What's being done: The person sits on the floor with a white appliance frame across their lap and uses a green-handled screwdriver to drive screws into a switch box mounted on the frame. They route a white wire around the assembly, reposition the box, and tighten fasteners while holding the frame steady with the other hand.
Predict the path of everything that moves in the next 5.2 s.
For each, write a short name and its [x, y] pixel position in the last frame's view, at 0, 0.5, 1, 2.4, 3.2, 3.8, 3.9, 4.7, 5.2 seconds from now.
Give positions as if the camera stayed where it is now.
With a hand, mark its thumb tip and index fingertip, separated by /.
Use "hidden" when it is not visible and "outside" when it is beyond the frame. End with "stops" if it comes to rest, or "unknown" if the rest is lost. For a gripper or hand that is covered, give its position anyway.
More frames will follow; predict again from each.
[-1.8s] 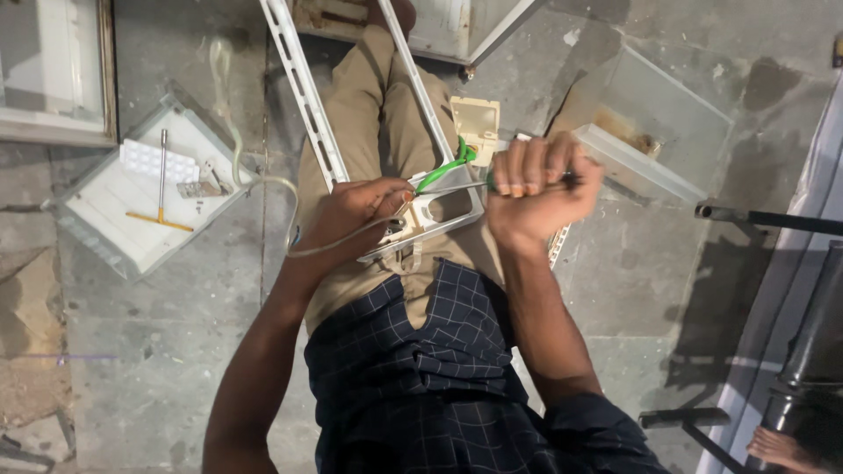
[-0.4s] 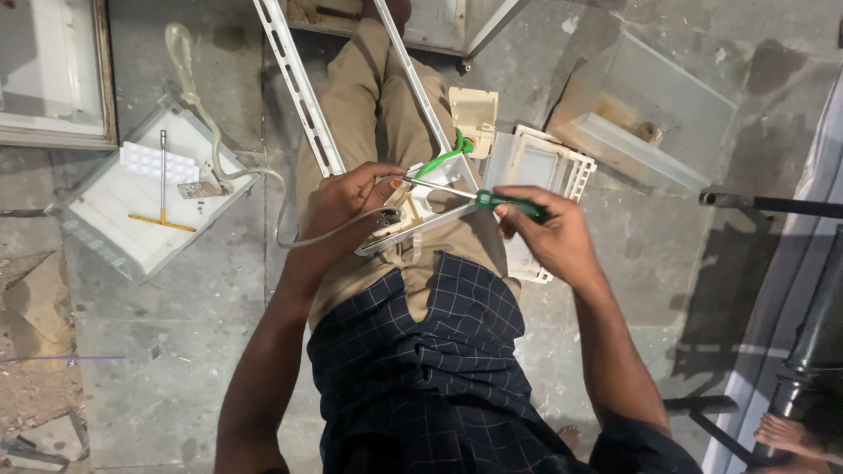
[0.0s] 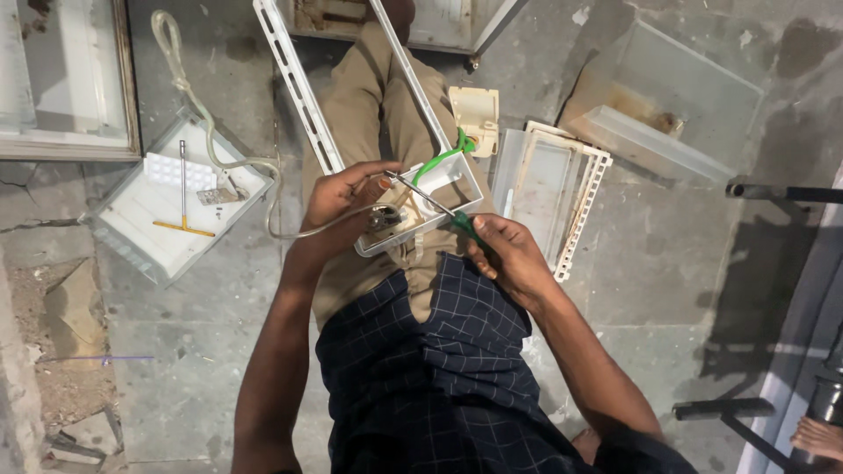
green-handled screwdriver: [456, 217] [467, 218] [493, 200] [474, 207] [470, 204] [464, 198] [462, 197] [474, 215] [483, 199]
bent white wire: [234, 163] [240, 163] [244, 189] [293, 238] [269, 241] [295, 233] [305, 252] [386, 333] [371, 307]
left hand: [390, 180]/[401, 167] [391, 194]/[407, 184] [410, 203]/[410, 191] [391, 222]/[399, 214] [390, 225]/[408, 215] [383, 225]/[374, 206] [382, 235]/[378, 218] [404, 238]/[405, 226] [399, 236]/[398, 225]
right hand: [477, 220]/[460, 226] [482, 228]/[475, 215] [512, 215]/[509, 196] [490, 211]/[495, 204] [486, 209]/[490, 202] [477, 206]/[483, 194] [472, 209]/[481, 193] [469, 239]/[433, 205] [468, 231]/[416, 195]

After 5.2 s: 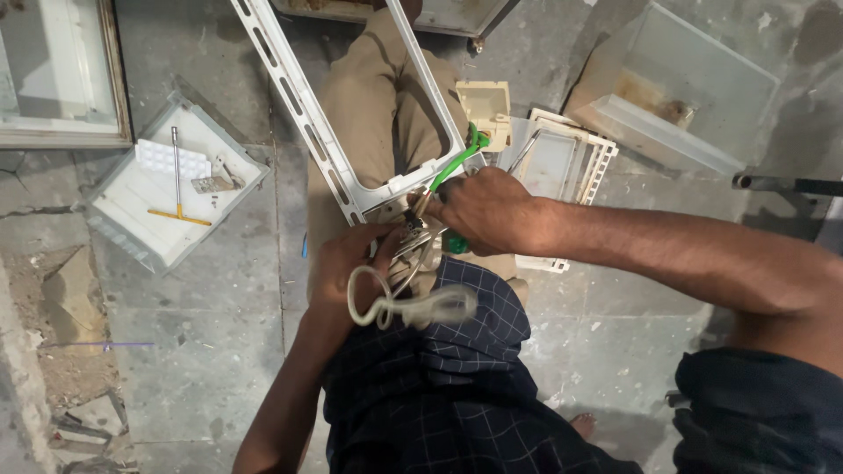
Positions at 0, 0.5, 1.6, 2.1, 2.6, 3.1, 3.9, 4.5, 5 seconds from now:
green-handled screwdriver: [485, 200] [485, 200] [480, 204] [479, 209] [480, 210] [451, 226] [450, 220] [443, 208] [444, 202]
bent white wire: [366, 313] [366, 310] [334, 304] [330, 300] [277, 195] [277, 220] [263, 231] [272, 181] [278, 182]
left hand: [396, 240]/[395, 227] [394, 238]/[392, 224] [395, 236]/[392, 223] [399, 250]/[399, 229] [394, 258]/[392, 232] [385, 254]/[399, 230] [393, 235]/[389, 227] [388, 233]/[393, 215] [395, 226]/[397, 226]
right hand: [468, 234]/[414, 195] [463, 229]/[420, 196] [457, 237]/[432, 211] [454, 234]/[444, 212] [464, 244]/[440, 225] [454, 244]/[446, 231] [444, 253]/[439, 225] [432, 234]/[437, 218] [437, 223]/[444, 214]

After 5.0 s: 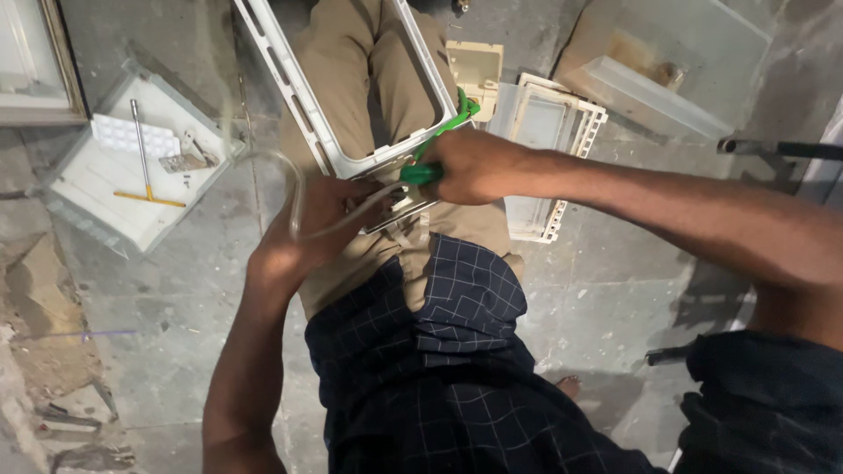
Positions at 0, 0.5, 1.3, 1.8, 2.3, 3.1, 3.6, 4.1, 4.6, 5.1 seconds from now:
green-handled screwdriver: [435, 172] [430, 170] [423, 165] [419, 165] [412, 144] [404, 155] stops
white plastic appliance frame with switch box: [362, 90] [366, 87] [340, 77] [339, 70] [335, 36] [329, 40] stops
bent white wire: [253, 154] [252, 119] [258, 131] [245, 119] [240, 112] [236, 119] stops
left hand: [384, 200]/[386, 200] [386, 192]/[384, 191] [385, 192]/[370, 192] [383, 192]/[378, 184] stops
right hand: [428, 195]/[435, 186] [429, 191]/[429, 180] [411, 185]/[419, 172] [408, 186]/[413, 169] [410, 167]/[409, 145] [416, 178]/[396, 145] [413, 178]/[394, 140] [416, 175]/[398, 140] [408, 174]/[398, 146] [414, 177]/[398, 146]

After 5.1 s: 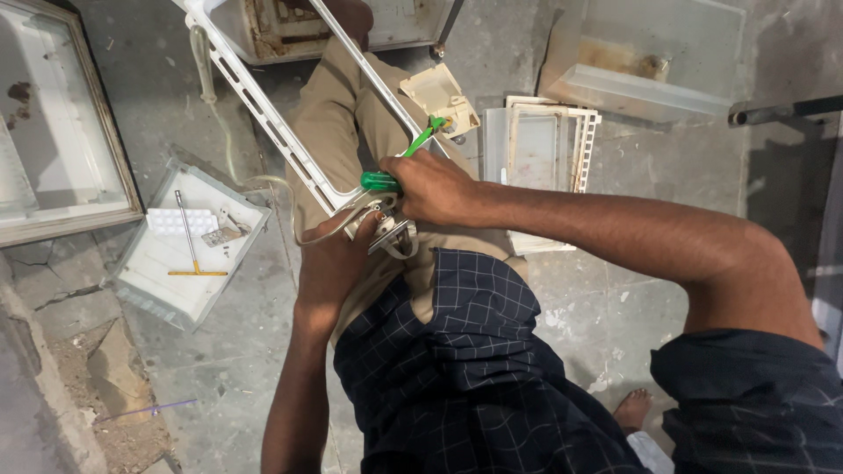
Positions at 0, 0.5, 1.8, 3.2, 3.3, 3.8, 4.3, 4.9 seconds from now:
green-handled screwdriver: [393, 183] [393, 184] [432, 204] [413, 189] [409, 194] [394, 202] [401, 188] [411, 199]
white plastic appliance frame with switch box: [310, 108] [312, 109] [320, 121] [315, 129] [317, 130] [323, 130] stops
right hand: [407, 202]/[388, 178] [409, 201]/[392, 182] [448, 213]/[472, 190] [426, 194]/[432, 163] [417, 200]/[422, 172] [404, 212]/[391, 193] [400, 197]/[397, 169] [395, 220]/[388, 198]

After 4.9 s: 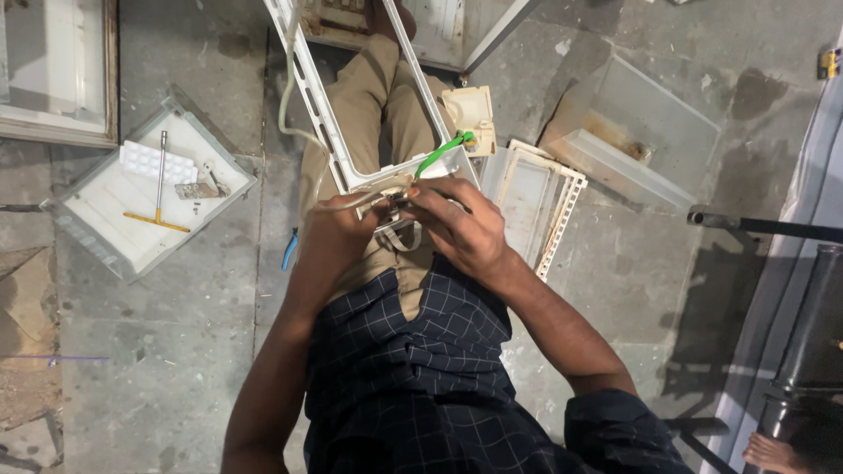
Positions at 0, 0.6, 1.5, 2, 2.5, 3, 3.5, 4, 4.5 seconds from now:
green-handled screwdriver: [435, 196] [433, 196] [422, 189] [426, 192] [423, 187] [418, 193] [425, 186] [428, 187] [437, 184]
left hand: [385, 204]/[383, 197] [379, 204]/[383, 196] [373, 200]/[370, 190] [431, 352]/[439, 339] [482, 426]/[491, 420] [461, 446]/[494, 427] [458, 454]/[492, 439] [438, 461]/[484, 447] [453, 314]/[456, 301]
right hand: [411, 213]/[417, 189] [404, 214]/[408, 191] [414, 205]/[430, 174] [429, 203]/[425, 170] [429, 202]/[425, 170] [418, 205]/[412, 176] [422, 201]/[422, 168] [427, 201]/[426, 172] [438, 199]/[440, 161]

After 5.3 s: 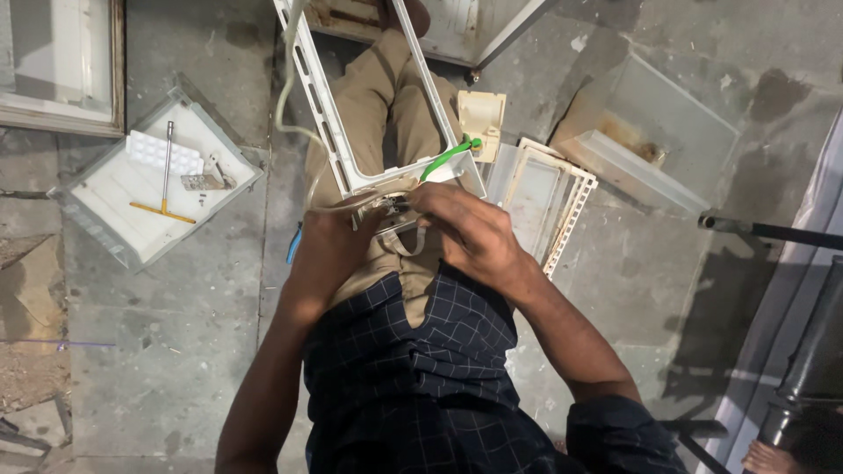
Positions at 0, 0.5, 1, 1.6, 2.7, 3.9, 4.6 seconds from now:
white plastic appliance frame with switch box: [373, 108] [377, 113] [374, 113] [376, 118] [378, 123] [378, 128] [381, 128]
bent white wire: [282, 128] [287, 137] [286, 137] [294, 152] [286, 152] [298, 154] [280, 162]
left hand: [381, 214]/[374, 197] [390, 212]/[387, 206] [387, 210]/[377, 210] [392, 213]/[385, 206] [398, 210]/[392, 207] [389, 211]/[388, 204] [392, 215]/[383, 204]
right hand: [424, 218]/[421, 198] [437, 214]/[420, 179] [426, 209]/[431, 180] [428, 203]/[430, 178] [437, 200]/[431, 177] [424, 201]/[442, 165] [436, 201]/[423, 183]

